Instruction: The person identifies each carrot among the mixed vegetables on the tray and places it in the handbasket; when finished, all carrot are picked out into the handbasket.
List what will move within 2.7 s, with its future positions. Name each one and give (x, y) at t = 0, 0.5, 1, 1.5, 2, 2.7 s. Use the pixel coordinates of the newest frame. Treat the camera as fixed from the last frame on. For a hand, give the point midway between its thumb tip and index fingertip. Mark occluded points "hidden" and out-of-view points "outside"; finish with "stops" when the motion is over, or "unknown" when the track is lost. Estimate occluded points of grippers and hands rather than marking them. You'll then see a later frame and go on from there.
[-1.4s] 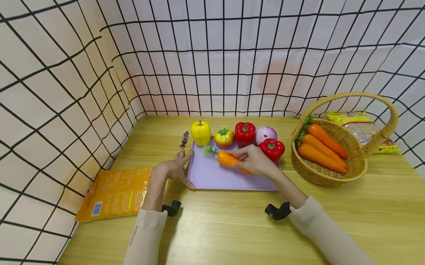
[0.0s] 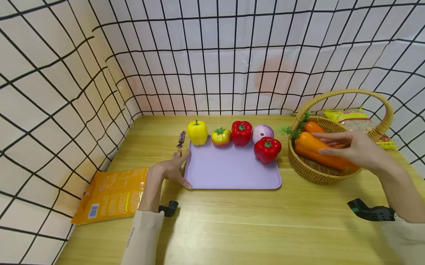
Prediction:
orange carrot with green leaves: (322, 151) (336, 150) (341, 142) (337, 130) (322, 137) hidden
right hand: (319, 144) (329, 142) (334, 133) (330, 119) (318, 127) unknown

